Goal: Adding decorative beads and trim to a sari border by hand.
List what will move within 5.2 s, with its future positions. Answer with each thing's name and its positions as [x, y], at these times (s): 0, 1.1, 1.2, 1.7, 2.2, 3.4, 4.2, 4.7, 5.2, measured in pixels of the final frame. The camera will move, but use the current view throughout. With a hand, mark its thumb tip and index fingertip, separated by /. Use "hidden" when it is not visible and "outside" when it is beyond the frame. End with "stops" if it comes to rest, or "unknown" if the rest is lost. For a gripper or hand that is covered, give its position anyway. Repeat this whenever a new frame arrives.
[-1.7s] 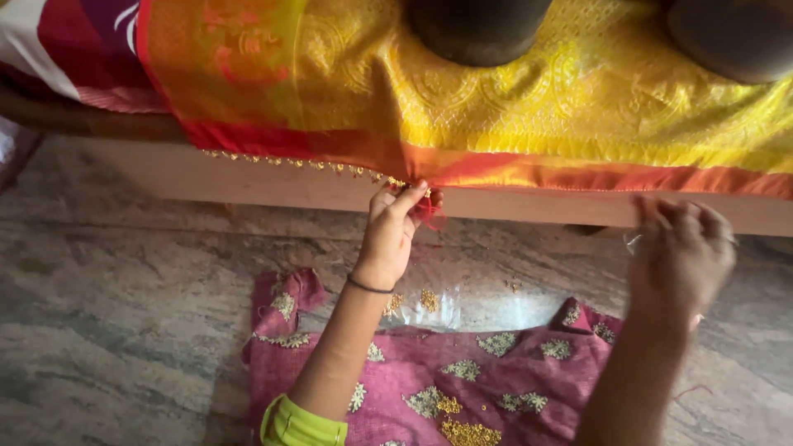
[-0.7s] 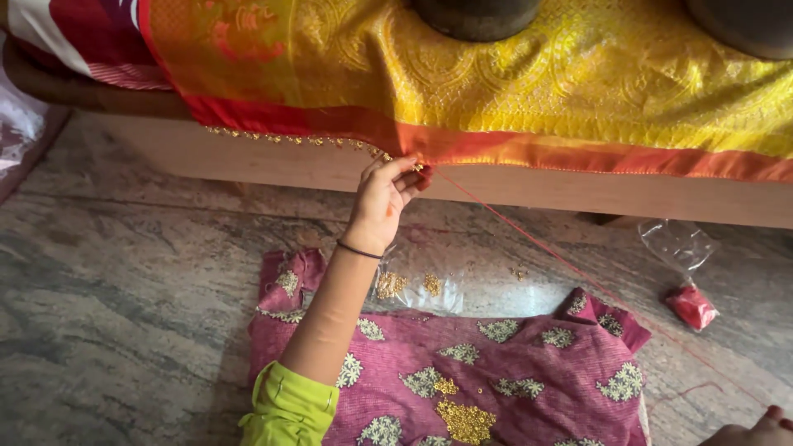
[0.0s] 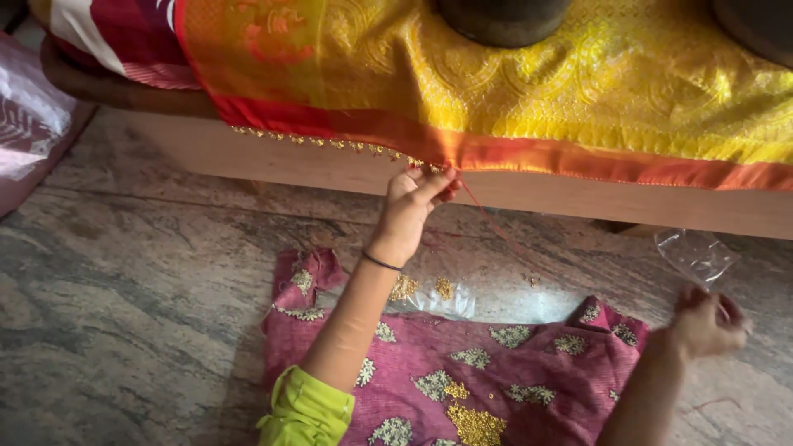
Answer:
red thread with needle: [498, 230] [481, 248] [488, 257] [449, 173] [447, 148] [442, 166] [438, 178] [443, 164] [444, 167]
left hand: [445, 172]/[448, 172] [441, 161]/[441, 151] [437, 161]/[441, 153] [429, 178]/[438, 173] [437, 143]/[426, 135] [429, 204]/[424, 198] [421, 185]/[410, 173] [433, 152]/[431, 155] [429, 156]/[435, 157]
right hand: [708, 295]/[722, 298] [525, 195]/[538, 186] [521, 198]/[533, 190] [447, 188]/[443, 184] [438, 165]/[437, 165] [443, 168]/[440, 169] [434, 163]/[431, 168] [440, 160]/[438, 165] [441, 172]/[438, 172]

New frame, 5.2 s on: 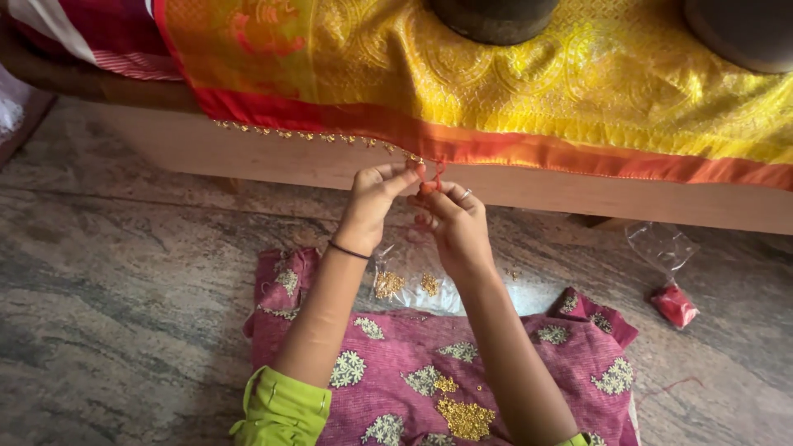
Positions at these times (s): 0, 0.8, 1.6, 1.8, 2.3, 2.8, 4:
red thread with needle: [434, 183] [442, 180] [449, 179] [447, 179] [445, 176] [461, 196] [442, 182]
left hand: [418, 171]/[424, 171] [418, 174]/[427, 171] [419, 180]/[425, 176] [420, 181]/[423, 176] [419, 191]/[420, 188] [401, 170]/[409, 166] [417, 188]/[411, 177]
right hand: [431, 189]/[428, 188] [442, 189]/[439, 189] [453, 189]/[450, 191] [451, 189]/[448, 191] [444, 183]/[440, 185] [494, 197]/[487, 199] [439, 190]/[436, 192]

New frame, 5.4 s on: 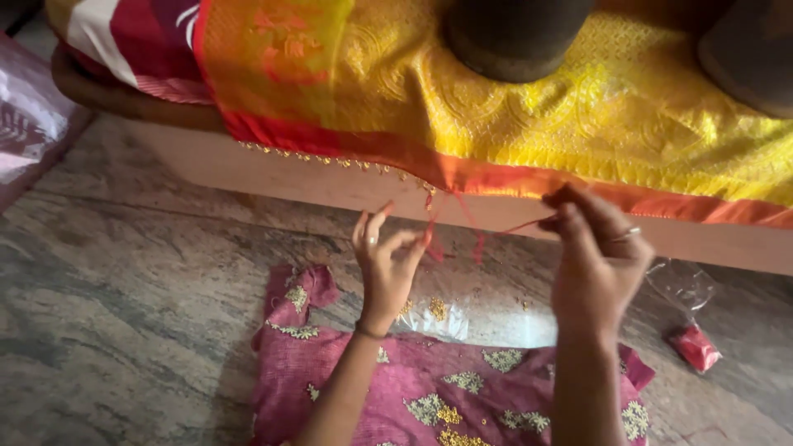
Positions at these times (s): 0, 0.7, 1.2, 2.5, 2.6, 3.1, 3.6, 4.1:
red thread with needle: [480, 242] [498, 202] [497, 209] [427, 230] [425, 237] [431, 266] [470, 317] [505, 358]
left hand: [428, 243]/[418, 245] [396, 289]/[397, 278] [447, 205]/[440, 207] [431, 386]/[427, 382] [406, 325]/[404, 325] [415, 187]/[424, 188] [393, 176]/[395, 179] [381, 179]/[380, 184]
right hand: [561, 206]/[559, 195] [590, 182]/[595, 163] [593, 180]/[595, 164] [431, 198]/[422, 197] [431, 200]/[421, 199] [442, 268]/[431, 273] [601, 439]/[593, 440] outside

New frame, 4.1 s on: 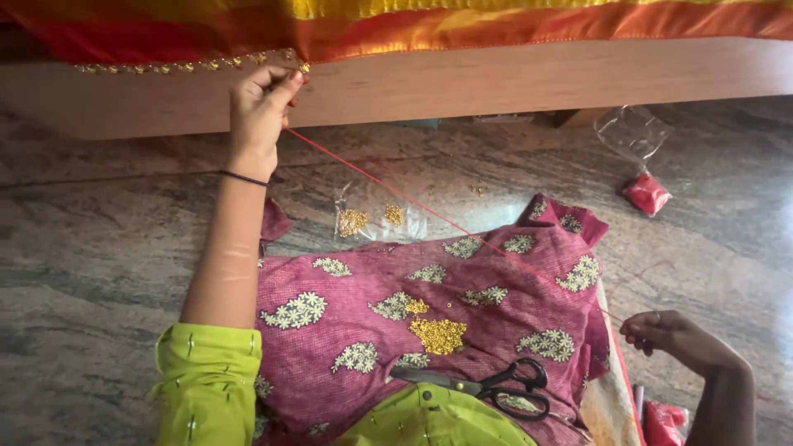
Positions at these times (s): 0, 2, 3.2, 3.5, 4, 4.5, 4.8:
red thread with needle: [458, 227] [479, 190] [455, 147] [455, 147] [472, 159] [450, 146] [448, 136]
left hand: [298, 76]/[300, 82] [325, 55]/[327, 52] [341, 137]/[337, 134] [435, 229]/[441, 231] [469, 248]/[475, 259] [513, 248]/[510, 247] [506, 252]/[505, 252]
right hand: [634, 329]/[626, 333] [629, 333]/[622, 336] [469, 255]/[458, 258] [479, 258]/[463, 250] [561, 262]/[562, 247] [524, 265]/[524, 265] [525, 255]/[522, 253]

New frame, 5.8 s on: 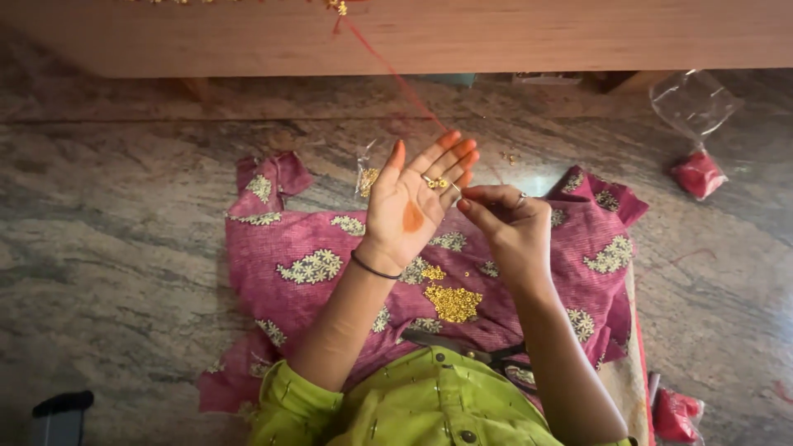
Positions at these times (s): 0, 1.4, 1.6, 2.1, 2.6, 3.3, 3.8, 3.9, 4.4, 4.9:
red thread with needle: [428, 111] [411, 119] [405, 113] [334, 117] [361, 120] [389, 110] [381, 107] [371, 110] [372, 109] [397, 107]
small bunch of gold beads: [440, 183] [434, 197] [437, 200] [429, 206] [426, 207] [429, 203] [427, 202] [426, 209] [425, 214] [430, 215]
left hand: [398, 141]/[456, 136] [378, 146]/[434, 139] [379, 152]/[430, 144] [385, 157]/[434, 153] [381, 157]/[427, 151] [387, 160]/[432, 157] [387, 162]/[436, 160] stops
right hand: [467, 203]/[467, 192] [448, 211]/[449, 202] [454, 212]/[456, 205] [452, 213]/[446, 201] [455, 221]/[453, 210] [454, 221]/[452, 211] [450, 225]/[451, 220] [452, 226]/[452, 221] [447, 228]/[449, 225] [445, 227]/[443, 222]

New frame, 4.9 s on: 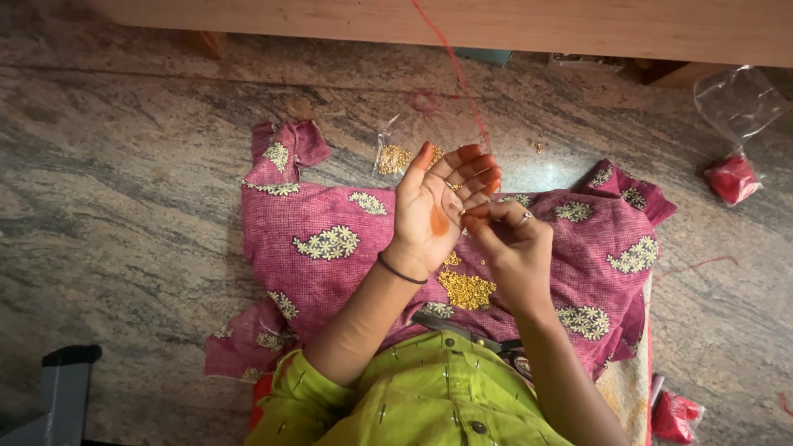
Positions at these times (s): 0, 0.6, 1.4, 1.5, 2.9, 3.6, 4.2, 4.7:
red thread with needle: [468, 93] [471, 100] [445, 95] [456, 95] [486, 91] [487, 100] [450, 99] [462, 51]
small bunch of gold beads: [461, 206] [463, 199] [470, 200] [470, 201] [464, 207] [468, 211] [466, 208] [482, 133]
left hand: [424, 146]/[476, 152] [427, 148]/[486, 155] [424, 148]/[480, 153] [425, 148]/[481, 153] [424, 150]/[480, 153] [426, 150]/[484, 156] [425, 153]/[479, 155] [377, 56]/[394, 50]
right hand: [475, 219]/[473, 214] [478, 213]/[477, 208] [482, 212]/[482, 209] [481, 211]/[481, 208] [476, 217]/[475, 214] [480, 220]/[478, 217] [474, 218]/[475, 214] [479, 147]/[483, 140]

